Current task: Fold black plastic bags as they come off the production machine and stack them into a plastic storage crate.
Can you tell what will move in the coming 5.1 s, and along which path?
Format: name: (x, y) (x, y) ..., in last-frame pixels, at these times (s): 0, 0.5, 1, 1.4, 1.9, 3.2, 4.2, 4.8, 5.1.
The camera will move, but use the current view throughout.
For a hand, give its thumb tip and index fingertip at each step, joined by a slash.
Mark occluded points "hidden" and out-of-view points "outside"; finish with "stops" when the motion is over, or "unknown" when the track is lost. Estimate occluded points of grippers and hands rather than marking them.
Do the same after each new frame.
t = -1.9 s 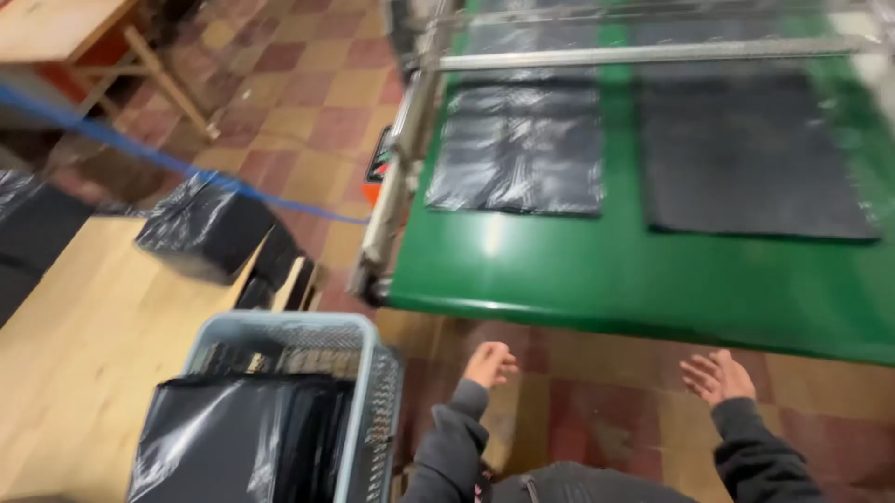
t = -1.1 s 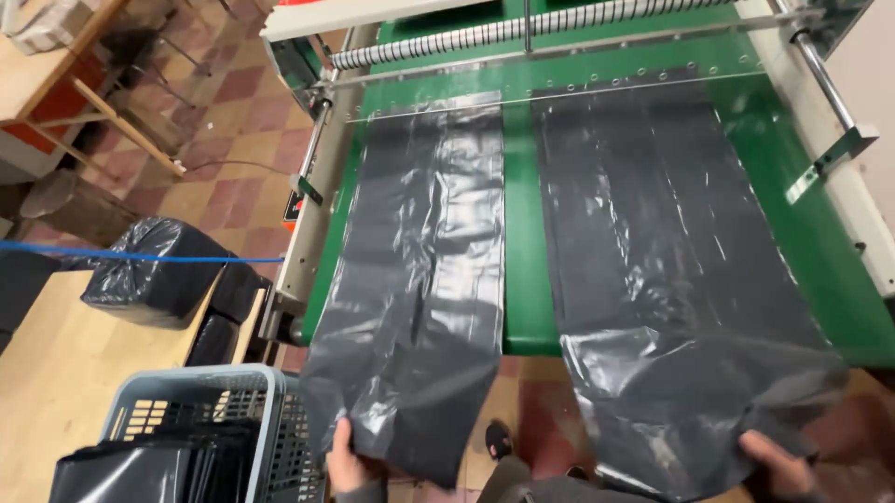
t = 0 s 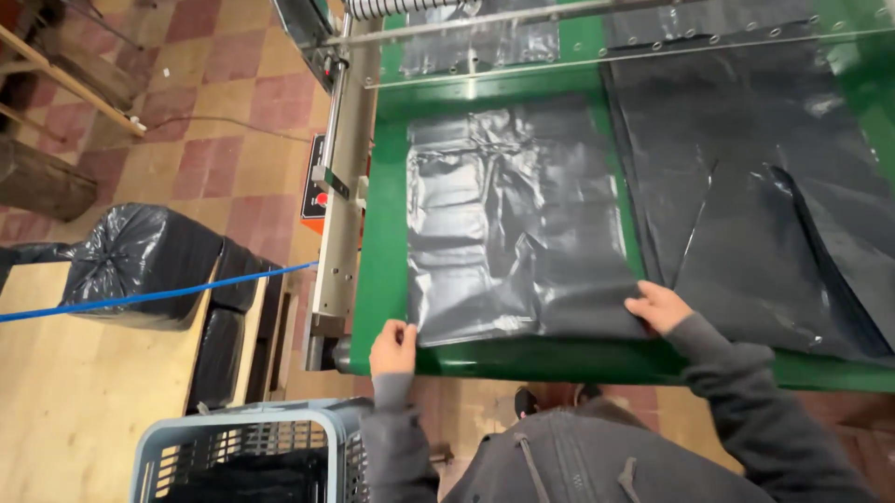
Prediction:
black plastic bag: (515, 224) (523, 228) (523, 201) (531, 207) (534, 241) (523, 302) stops
black plastic bag: (762, 196) (762, 196) (762, 196) (762, 196) (762, 196) (762, 196) (739, 226) (690, 193) (690, 211)
left hand: (413, 326)/(407, 333) (435, 298)/(410, 290) (549, 237)/(525, 210) (532, 216)/(523, 201) (389, 218)/(423, 223) (486, 308)/(464, 291) (737, 268)/(718, 254) (660, 251)/(643, 246) (645, 266)/(615, 264)
right hand: (628, 309)/(632, 302) (611, 207)/(609, 218) (593, 151)/(601, 145) (578, 129)/(579, 107) (633, 274)/(619, 265) (738, 354)/(774, 310) outside (790, 52)/(793, 44) (777, 62)/(776, 51)

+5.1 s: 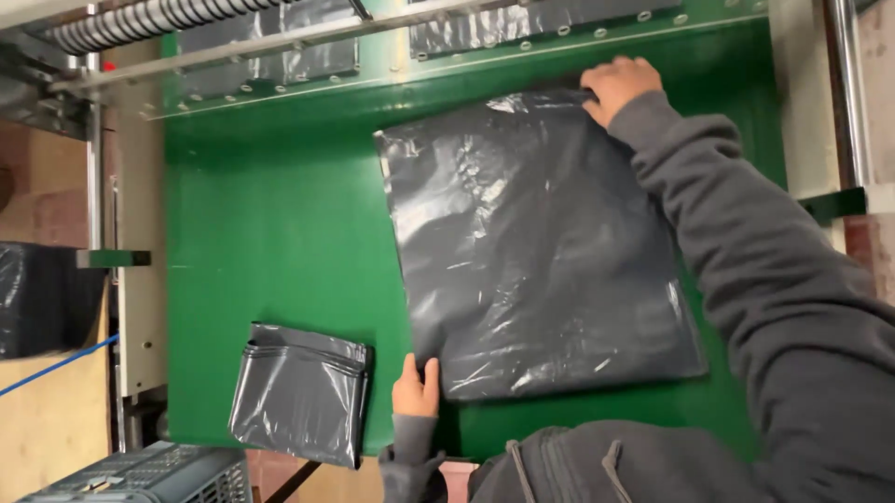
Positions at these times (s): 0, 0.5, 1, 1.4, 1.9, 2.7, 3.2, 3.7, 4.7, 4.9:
black plastic bag: (302, 393) (302, 393) (302, 393) (302, 393) (302, 393) (302, 393) (352, 396) (356, 407) (388, 398) (359, 421)
black plastic bag: (538, 249) (552, 279) (545, 327) (561, 344) (586, 371) (625, 455) outside (349, 372) (355, 405) (331, 448)
left hand: (435, 367)/(413, 358) (544, 325)/(538, 296) (381, 287)/(400, 281) (484, 442)/(479, 431) (515, 375)/(541, 381) outside (276, 426)/(247, 424) (277, 382)/(277, 365) (315, 395)/(310, 380) outside
right hand: (591, 104)/(592, 88) (592, 146)/(594, 120) (648, 402)/(634, 394) (601, 427)/(588, 401) (632, 417)/(626, 410) (667, 410)/(684, 383) outside/(487, 495) (402, 385)/(406, 372) (377, 444)/(350, 401) (371, 393)/(361, 371)

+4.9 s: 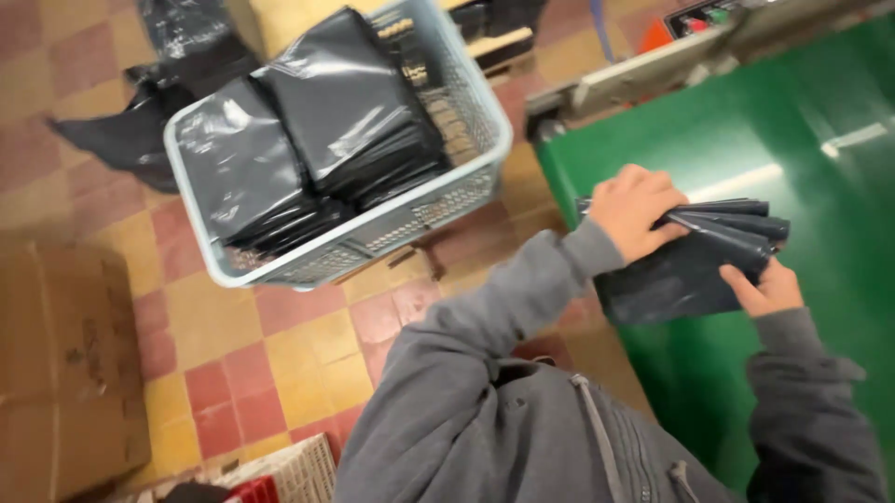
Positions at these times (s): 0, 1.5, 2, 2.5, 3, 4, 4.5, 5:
black plastic bag: hidden (740, 269) outside outside outside outside outside (869, 275)
left hand: (676, 225)/(678, 198) (542, 300)/(539, 309) (598, 421)/(645, 407) outside (682, 191)/(672, 189) outside (769, 69)/(805, 91) (686, 258)/(713, 231)
right hand: (726, 268)/(738, 247) outside outside (850, 376)/(850, 386) (883, 400)/(885, 409) outside outside (757, 345)/(804, 307)

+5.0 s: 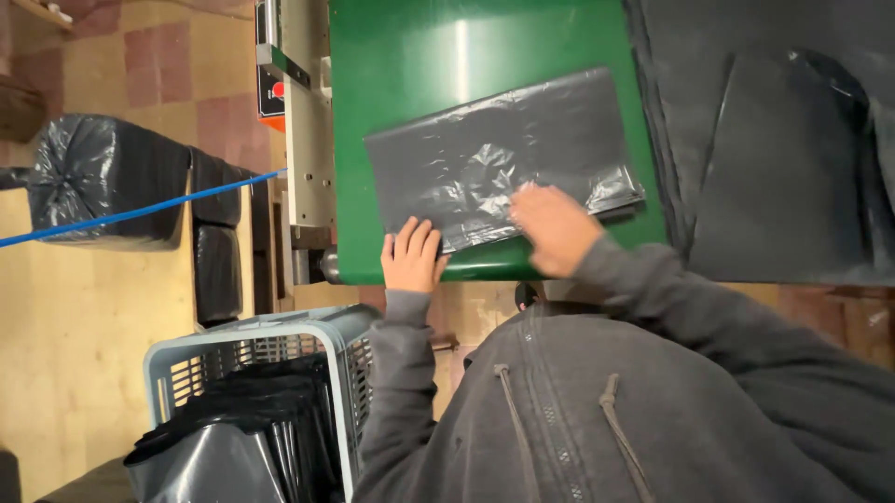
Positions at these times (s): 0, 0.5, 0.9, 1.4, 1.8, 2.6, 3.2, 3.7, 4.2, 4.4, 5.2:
black plastic bag: (503, 161) (532, 194) (539, 213) (544, 218) (544, 218) (544, 218) (544, 218) (544, 218) (544, 218) (544, 218) (587, 256)
black plastic bag: (776, 147) (776, 147) (776, 147) (746, 139) (783, 144) (702, 136) (747, 154) (766, 141) (787, 144) (800, 151) (570, 171)
left hand: (452, 255)/(438, 229) (440, 180)/(480, 210) (511, 215)/(483, 195) (765, 108)/(759, 78) (815, 96)/(821, 79) (656, 77)/(626, 70) (588, 101)/(611, 103) (745, 233)/(731, 233) (731, 139)/(726, 172) (780, 149)/(734, 157) (525, 198)/(498, 196)
right hand: (536, 240)/(515, 204) (582, 239)/(576, 233) (743, 286)/(784, 241) outside outside outside outside (793, 245)/(791, 199) outside/(876, 194) outside/(883, 195) (654, 199)/(659, 182)

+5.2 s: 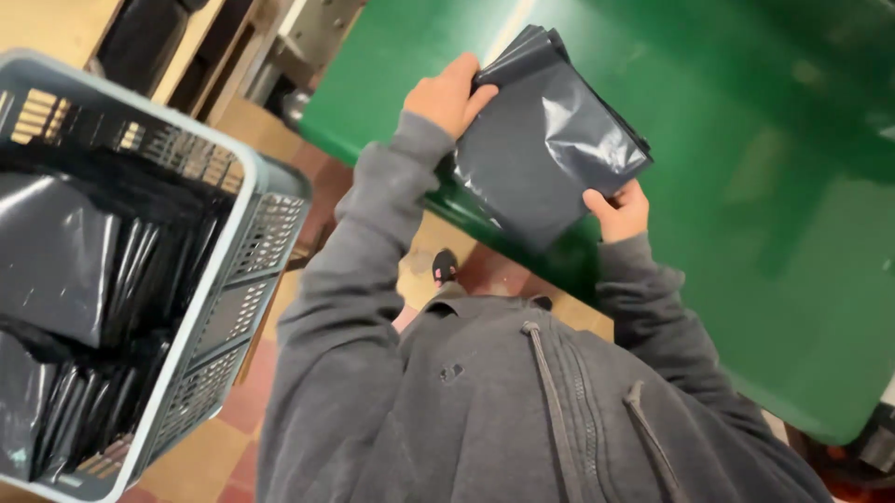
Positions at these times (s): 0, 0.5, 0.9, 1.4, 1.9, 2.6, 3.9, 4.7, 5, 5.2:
black plastic bag: (510, 196) (545, 167) (425, 202) outside outside hidden hidden hidden hidden hidden
black plastic bag: (550, 140) (549, 151) (406, 198) outside outside hidden hidden hidden hidden hidden
black plastic bag: hidden hidden hidden hidden hidden outside (507, 78) (550, 4) outside (541, 22)
black plastic bag: hidden hidden hidden hidden hidden outside (714, 224) (770, 199) stops
left hand: (495, 94)/(475, 76) (501, 105)/(479, 84) (350, 186)/(333, 167) outside outside (272, 188)/(280, 197) (364, 197)/(379, 190) (443, 16)/(420, 1) (390, 57)/(382, 58) (391, 69)/(381, 73)
right hand: (595, 198)/(608, 187) (585, 193)/(608, 173) (476, 195)/(472, 167) outside (7, 287)/outside (483, 284)/(481, 278) (648, 385)/(649, 376) (579, 165)/(586, 172) (593, 171)/(598, 176) (599, 192)/(605, 192)

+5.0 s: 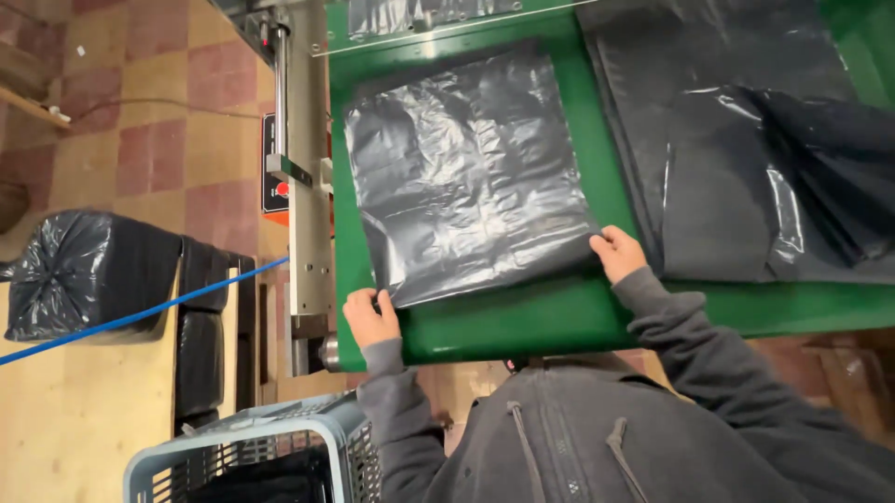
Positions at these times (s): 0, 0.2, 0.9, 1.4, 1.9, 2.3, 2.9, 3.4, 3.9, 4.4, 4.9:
black plastic bag: (468, 179) (481, 202) (488, 196) (506, 249) (504, 253) (528, 296) (502, 306) (463, 312) stops
black plastic bag: (734, 147) (734, 147) (734, 147) (734, 147) (734, 147) (734, 147) (734, 147) (670, 182) (640, 208) (619, 156) (602, 139)
left hand: (386, 292)/(379, 296) (393, 301)/(385, 306) (430, 242)/(413, 223) (345, 221)/(371, 201) (452, 347)/(443, 330) (481, 299)/(497, 310) (509, 288)/(492, 276) (660, 252)/(622, 255) (627, 304)/(614, 303) (570, 241)/(561, 242) (597, 252)/(593, 249)
right hand: (591, 242)/(596, 240) (611, 257)/(614, 251) (532, 111)/(537, 90) (601, 268)/(583, 260) (512, 341)/(491, 293) (563, 357)/(541, 352) (759, 304)/(788, 269) outside (834, 186)/(839, 163) (734, 13)/outside (715, 29)/(711, 57)

